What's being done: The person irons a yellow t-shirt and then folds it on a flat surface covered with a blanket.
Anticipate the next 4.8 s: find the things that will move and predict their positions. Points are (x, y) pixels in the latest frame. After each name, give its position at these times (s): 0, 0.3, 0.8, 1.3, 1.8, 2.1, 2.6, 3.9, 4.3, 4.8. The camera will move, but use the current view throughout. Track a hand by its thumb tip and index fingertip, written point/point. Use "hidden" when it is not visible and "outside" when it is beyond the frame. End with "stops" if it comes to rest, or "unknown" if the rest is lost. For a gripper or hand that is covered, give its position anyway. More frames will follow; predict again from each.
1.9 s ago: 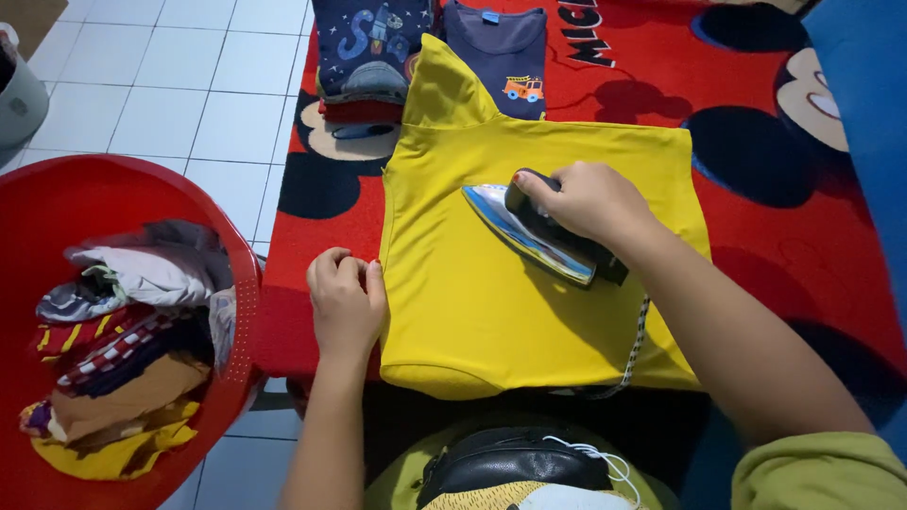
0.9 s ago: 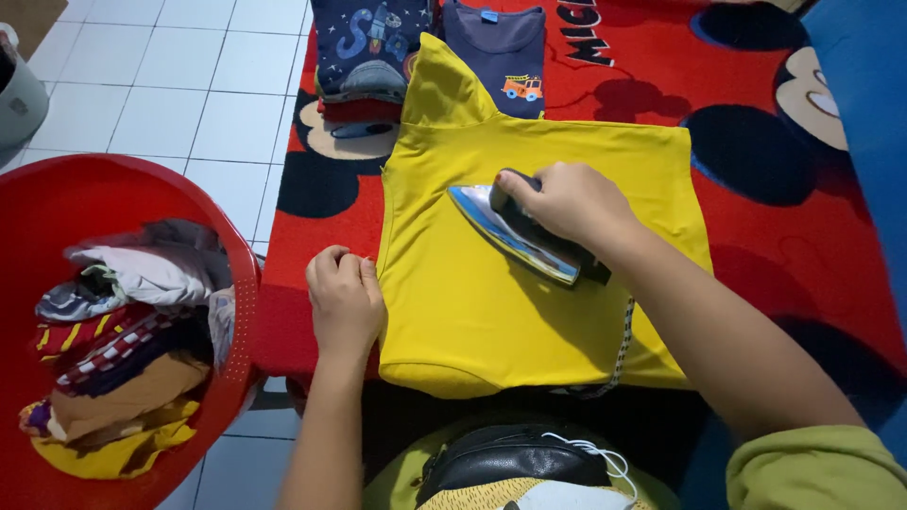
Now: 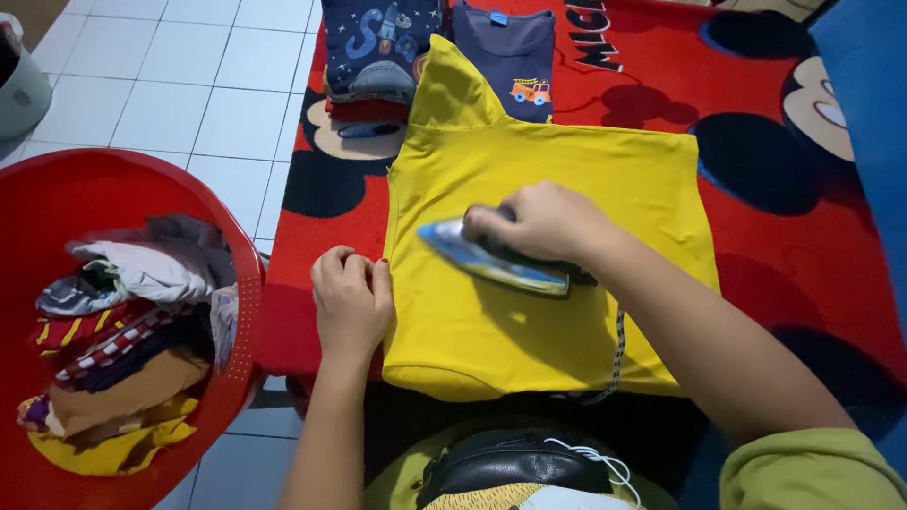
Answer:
blue and black clothes iron: (507, 255) (496, 264) (537, 202) (511, 194) (488, 204) (486, 188) (486, 190) (490, 260) (510, 265) (614, 290)
left hand: (382, 264)/(370, 271) (383, 267)/(370, 270) (383, 267)/(370, 272) (383, 267)/(370, 272) (384, 268)/(371, 272) (386, 269)/(372, 273) (387, 268)/(371, 274) (382, 267)/(369, 270) (382, 267)/(369, 269) (454, 266)/(443, 242)
right hand: (471, 217)/(504, 234) (457, 238)/(497, 248) (509, 139)/(541, 173) (482, 127)/(514, 162) (457, 145)/(493, 170) (458, 119)/(498, 151) (456, 122)/(496, 148) (454, 223)/(488, 240) (478, 229)/(514, 249) (595, 253)/(610, 265)

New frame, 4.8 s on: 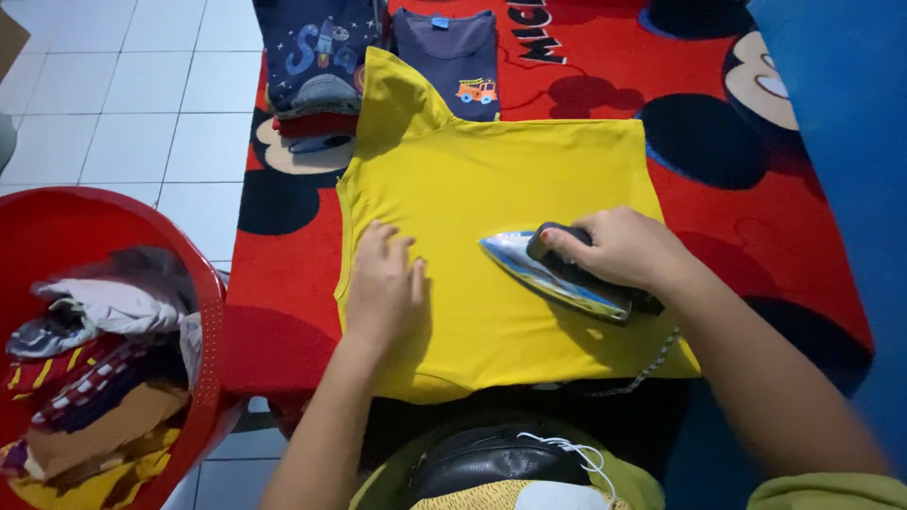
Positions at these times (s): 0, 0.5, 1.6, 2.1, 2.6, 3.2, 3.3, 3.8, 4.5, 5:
blue and black clothes iron: (570, 273) (548, 231) (533, 180) (528, 173) (527, 173) (528, 174) (532, 177) (555, 235) (594, 162) (592, 212)
left hand: (416, 265)/(403, 242) (450, 273)/(425, 232) stops
right hand: (546, 239)/(567, 249) (524, 197)/(557, 210) (505, 131)/(534, 145) (501, 112)/(537, 145) (501, 113)/(540, 147) (500, 113)/(539, 153) (502, 115)/(543, 160) (528, 185)/(552, 210) (576, 101)/(609, 138) (572, 166)/(602, 187)

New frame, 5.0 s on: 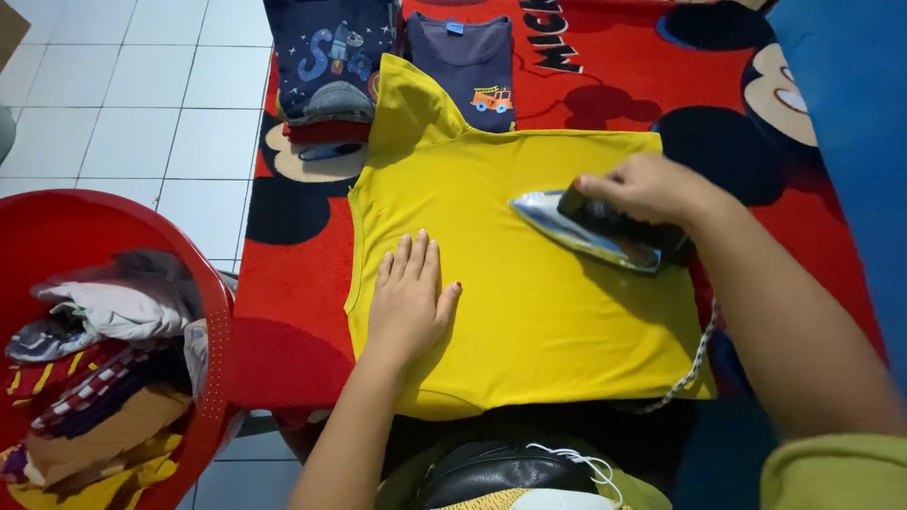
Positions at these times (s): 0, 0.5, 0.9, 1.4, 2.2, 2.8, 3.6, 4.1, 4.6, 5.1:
yellow t-shirt: (516, 264) (516, 264) (516, 264) (516, 264) (516, 264) (516, 264) (494, 253) (498, 253) (507, 255) (507, 255)
blue and black clothes iron: (599, 229) (606, 187) (604, 175) (549, 278) (566, 343) (571, 339) (433, 341) (524, 319) (448, 309) (497, 307)
left hand: (455, 286)/(429, 244) (455, 284)/(429, 242) (455, 284)/(429, 241) (449, 275)/(426, 237) (445, 272)/(432, 243) (336, 312)/(320, 290) (330, 299)/(325, 284) (338, 300)/(335, 288) (327, 297)/(328, 281) (337, 298)/(327, 284)
right hand: (581, 183)/(610, 204) (591, 140)/(615, 156) (590, 121)/(616, 152) (522, 267)/(549, 262) (553, 362)/(582, 343) (559, 342)/(586, 327) (396, 345)/(449, 334) (501, 310)/(530, 307) (411, 293)/(460, 295) (463, 288)/(507, 295)

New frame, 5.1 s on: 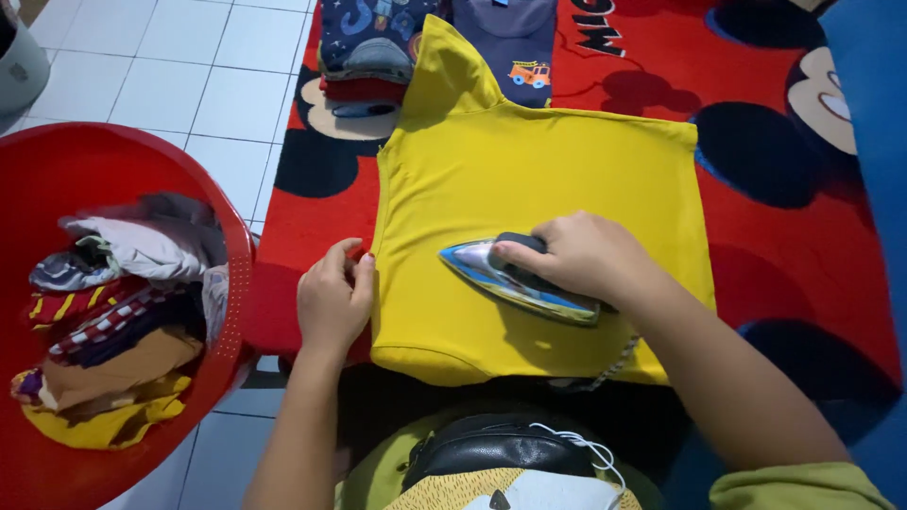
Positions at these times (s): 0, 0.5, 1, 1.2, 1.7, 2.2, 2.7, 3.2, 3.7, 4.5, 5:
yellow t-shirt: (536, 227) (536, 227) (536, 227) (536, 227) (536, 227) (536, 227) (536, 227) (536, 227) (535, 234) (539, 226) (534, 199)
blue and black clothes iron: (527, 279) (626, 287) (867, 238) (878, 252) (840, 276) (856, 285) stops
left hand: (367, 258)/(358, 244) (509, 301)/(498, 258) (618, 336)/(604, 267) (650, 341)/(642, 271) (699, 358)/(693, 284) (635, 403)/(676, 321) (551, 395)/(590, 333) (489, 385)/(528, 333) (469, 350)/(477, 342) (397, 325)/(402, 302) (410, 139)/(408, 121)
right hand: (497, 255)/(536, 269) (621, 257)/(638, 265) outside/(883, 274) outside/(877, 296) outside (822, 337)/(857, 345) (592, 314)/(594, 289) (531, 378)/(543, 290) (563, 365)/(550, 342) (733, 345)/(712, 324) (723, 241)/(718, 228)

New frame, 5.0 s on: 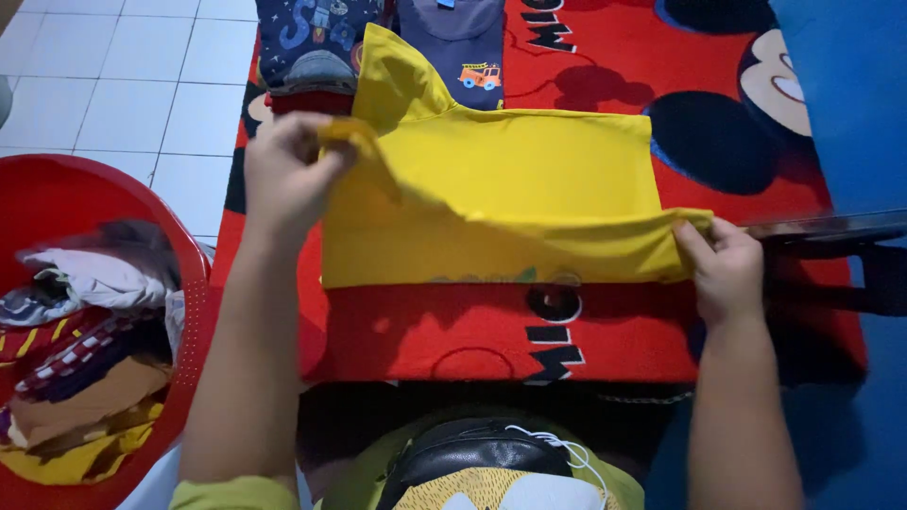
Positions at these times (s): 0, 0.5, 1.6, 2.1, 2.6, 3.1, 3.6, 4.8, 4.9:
left hand: (348, 148)/(345, 129) (360, 214)/(334, 196) (337, 286)/(330, 270) (338, 288)/(325, 266) (335, 286)/(317, 269) (348, 265)/(326, 269) (342, 271)/(326, 270) (352, 249)/(327, 263) (350, 249)/(331, 256)
right hand: (680, 228)/(675, 215) (659, 239)/(667, 221) (667, 301)/(667, 280) (691, 301)/(687, 288) (652, 282)/(680, 277) (648, 264)/(672, 265) (655, 261)/(670, 252) (647, 260)/(666, 264) (651, 264)/(668, 263)

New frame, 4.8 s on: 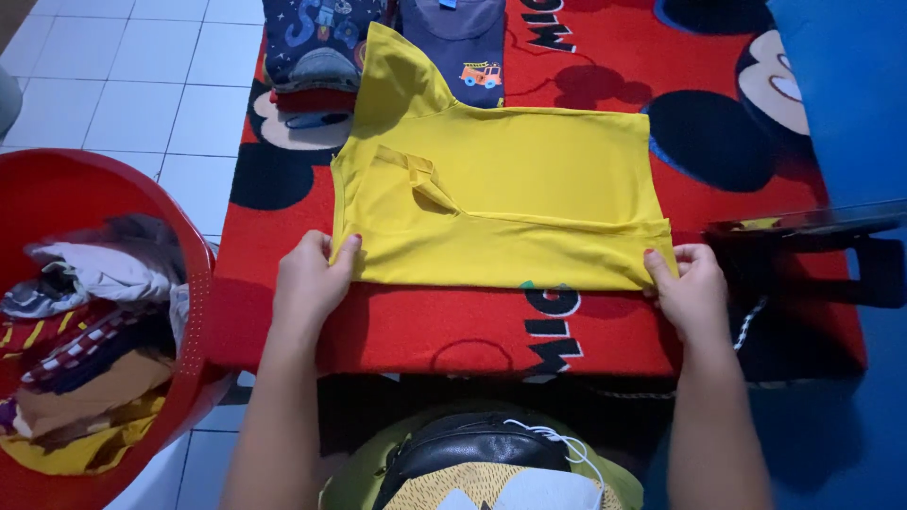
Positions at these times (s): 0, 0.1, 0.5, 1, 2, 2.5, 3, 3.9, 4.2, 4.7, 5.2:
yellow t-shirt: (492, 194) (491, 195) (492, 222) (485, 233) stops
blue and black clothes iron: (808, 251) (808, 251) (808, 251) (808, 251) (808, 251) (808, 251) (808, 251) (808, 251) (808, 251) (807, 242) (619, 255)
left hand: (355, 242)/(330, 257) (353, 242)/(334, 249) (336, 271)/(320, 270) (373, 249)/(346, 212) (369, 230)/(344, 203) (495, 313)/(498, 272) (424, 309)/(404, 260) (582, 342)/(586, 285) (571, 347)/(574, 290) (476, 347)/(468, 289) (381, 328)/(361, 285)
right hand: (648, 253)/(666, 257) (651, 256)/(668, 255) (681, 265)/(691, 259) (657, 267)/(674, 239) (631, 254)/(658, 224) (515, 305)/(522, 254) (613, 288)/(638, 247) (749, 295)/(795, 292) (836, 305)/(880, 316) (885, 297)/(803, 293) (666, 224)/(672, 247)

